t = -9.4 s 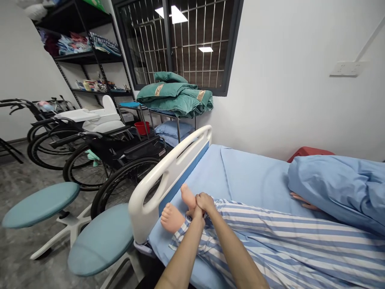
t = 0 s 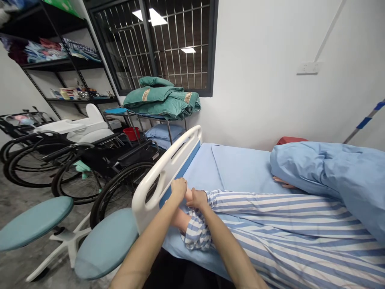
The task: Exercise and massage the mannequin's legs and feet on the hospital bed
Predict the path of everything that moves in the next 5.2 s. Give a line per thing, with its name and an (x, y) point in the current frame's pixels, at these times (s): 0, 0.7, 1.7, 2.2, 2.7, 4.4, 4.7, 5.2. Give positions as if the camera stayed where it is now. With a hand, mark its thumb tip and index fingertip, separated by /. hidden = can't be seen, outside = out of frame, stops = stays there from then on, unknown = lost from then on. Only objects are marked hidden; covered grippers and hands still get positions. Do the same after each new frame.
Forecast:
left hand: (182, 183)/(183, 184) (186, 180)/(187, 181) (185, 184)/(183, 181) (191, 186)/(187, 188) (189, 184)/(188, 185) unknown
right hand: (188, 205)/(193, 194) (188, 203)/(193, 193) (188, 204)/(193, 194) (187, 203)/(193, 193) (188, 202)/(193, 193) (187, 205)/(193, 194) (190, 201)/(192, 196) (181, 237)/(186, 220)

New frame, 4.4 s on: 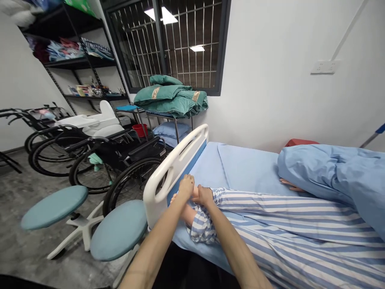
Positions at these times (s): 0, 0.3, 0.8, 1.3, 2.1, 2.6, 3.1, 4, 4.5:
right hand: (193, 200)/(199, 190) (196, 196)/(198, 192) (187, 229)/(192, 214) stops

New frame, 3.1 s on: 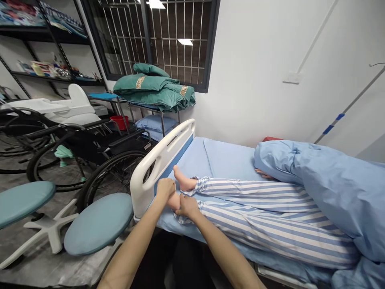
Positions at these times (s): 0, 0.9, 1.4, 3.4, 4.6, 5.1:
left hand: (173, 184)/(171, 186) (165, 190)/(165, 181) (168, 185)/(166, 187) unknown
right hand: (175, 212)/(181, 199) (176, 215)/(181, 199) (176, 214)/(181, 199) (176, 213)/(180, 200) (177, 213)/(180, 204) (183, 184)/(185, 178)

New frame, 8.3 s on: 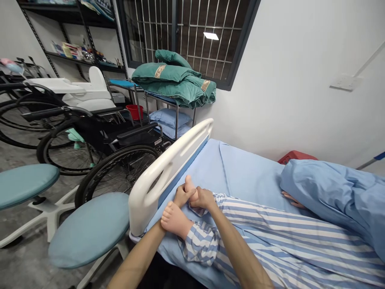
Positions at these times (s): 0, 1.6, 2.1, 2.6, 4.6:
mannequin's right foot: (191, 189) (192, 192) (198, 201) stops
left hand: (173, 208)/(174, 206) (171, 205)/(176, 206) (158, 214)/(172, 222) (180, 217)/(175, 210) (180, 219)/(179, 212)
right hand: (191, 205)/(197, 194) (191, 205)/(197, 194) (192, 209)/(194, 203) (179, 243)/(184, 221) (181, 239)/(185, 220)

